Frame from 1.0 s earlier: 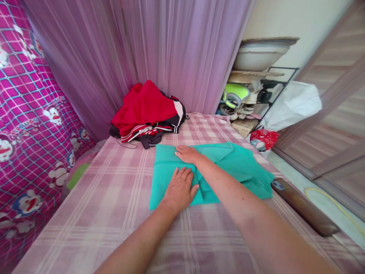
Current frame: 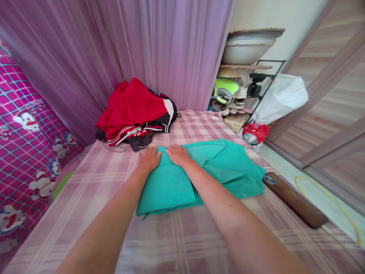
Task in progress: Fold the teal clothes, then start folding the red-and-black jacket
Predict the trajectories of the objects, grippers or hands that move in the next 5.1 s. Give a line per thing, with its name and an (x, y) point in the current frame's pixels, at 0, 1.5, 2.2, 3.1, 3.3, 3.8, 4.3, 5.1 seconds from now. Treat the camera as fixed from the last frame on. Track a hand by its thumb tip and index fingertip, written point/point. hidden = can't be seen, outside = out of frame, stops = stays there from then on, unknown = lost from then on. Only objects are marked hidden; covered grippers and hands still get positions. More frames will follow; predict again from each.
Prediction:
teal garment: (200, 175) (180, 179) (180, 175) (193, 180) stops
left hand: (160, 152)/(157, 148) (136, 170)/(127, 159) (144, 175)/(138, 175) (167, 189)/(162, 188) (164, 190)/(157, 184) (190, 184)/(187, 170) (175, 179)/(172, 169) (159, 180)/(154, 171)
right hand: (166, 150)/(166, 147) (217, 161)/(210, 159) (202, 156)/(205, 149) (210, 169)/(211, 160) (216, 163)/(217, 156) (196, 183)/(191, 169) (224, 170)/(220, 164) (220, 172)/(220, 162)

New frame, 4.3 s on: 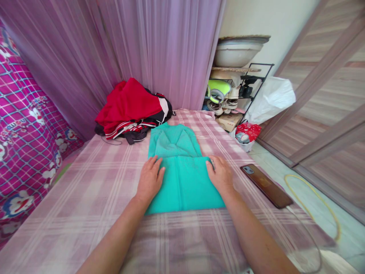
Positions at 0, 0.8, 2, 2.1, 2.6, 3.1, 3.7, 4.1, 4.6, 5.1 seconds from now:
left hand: (163, 167)/(162, 159) (150, 168)/(147, 161) (134, 177)/(133, 173) (125, 179)/(128, 173) (124, 181)/(132, 175) (126, 178)/(127, 176) (119, 169)/(119, 173) (102, 166)/(99, 170) (92, 170)/(90, 169) (83, 169)/(80, 172)
right hand: (207, 161)/(205, 156) (205, 163)/(207, 155) (196, 172)/(192, 162) stops

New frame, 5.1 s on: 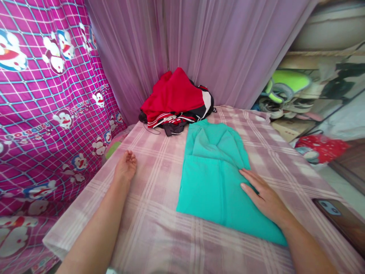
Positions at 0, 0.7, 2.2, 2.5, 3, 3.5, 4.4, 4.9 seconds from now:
teal garment: (219, 179) (219, 179) (217, 171) (223, 172) (222, 173) (219, 174) (219, 171) (226, 169)
left hand: (130, 150)/(128, 152) (150, 154)/(149, 153) (188, 163)/(184, 152) (224, 189)/(224, 171) (220, 188)/(221, 169) (186, 179)/(186, 179) (176, 196)/(188, 179) (180, 181)/(187, 176)
right hand: (242, 184)/(236, 171) (240, 183)/(235, 171) (251, 173)/(251, 168) (240, 175)/(236, 161) (255, 195)/(244, 179) (266, 238)/(256, 191) (263, 217)/(258, 197) (282, 203)/(274, 193)

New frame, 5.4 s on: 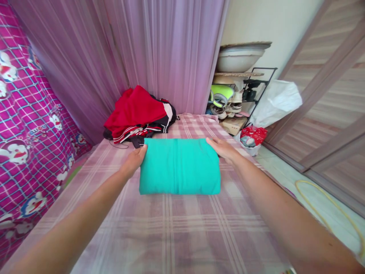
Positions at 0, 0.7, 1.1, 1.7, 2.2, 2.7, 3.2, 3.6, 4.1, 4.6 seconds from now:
right hand: (205, 139)/(205, 141) (197, 150)/(200, 141) (179, 143)/(179, 136) (182, 148)/(186, 144) (183, 149)/(186, 145) (185, 149)/(185, 145) (213, 158)/(209, 158) (208, 158)/(206, 159) (204, 158)/(206, 163) (205, 153)/(206, 158)

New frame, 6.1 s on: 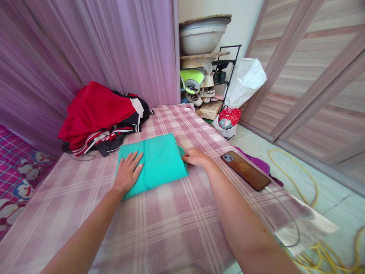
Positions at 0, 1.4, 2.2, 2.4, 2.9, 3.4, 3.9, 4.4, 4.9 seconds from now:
teal garment: (154, 163) (150, 167) (150, 167) (150, 167) (149, 168) (136, 184) (140, 180) (144, 180) (144, 181)
left hand: (141, 165)/(142, 154) (145, 166)/(147, 157) (152, 148)/(149, 143) (146, 149)/(142, 145) (132, 155)/(124, 150) (119, 168)/(107, 163) (145, 172)/(147, 163) (160, 150)/(162, 141) (152, 145)/(151, 144)
right hand: (179, 159)/(186, 164) (149, 146)/(153, 141) (157, 147)/(160, 141) (157, 147)/(160, 141) (157, 148)/(159, 144) (143, 166)/(146, 158) (167, 157)/(162, 154) (186, 156)/(182, 155) (186, 157)/(182, 155)

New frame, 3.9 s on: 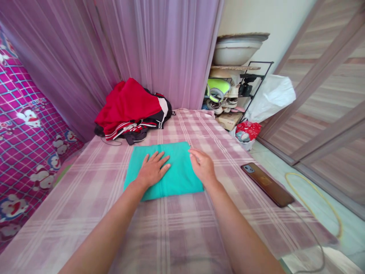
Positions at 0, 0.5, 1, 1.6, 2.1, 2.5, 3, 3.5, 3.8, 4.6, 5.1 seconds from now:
teal garment: (165, 170) (168, 172) (168, 172) (161, 174) (161, 174) (159, 174) (159, 173) (159, 173) (160, 174) (163, 173) (164, 173)
left hand: (169, 165)/(169, 157) (183, 148)/(184, 140) (176, 142)/(174, 141) (170, 143)/(171, 136) (185, 162)/(184, 166) (191, 158)/(192, 155) (193, 154)/(189, 155) (190, 161)/(190, 157) (188, 149)/(189, 147) (172, 143)/(169, 143) (171, 148)/(167, 145)
right hand: (191, 155)/(185, 152) (206, 158)/(201, 157) (205, 159)/(201, 157) (202, 161)/(198, 161) (198, 161)/(197, 164) (192, 164)/(194, 165) (191, 171)/(197, 176) (193, 172)/(200, 179) (193, 172)/(201, 178) (190, 169)/(193, 172) (194, 172)/(201, 184)

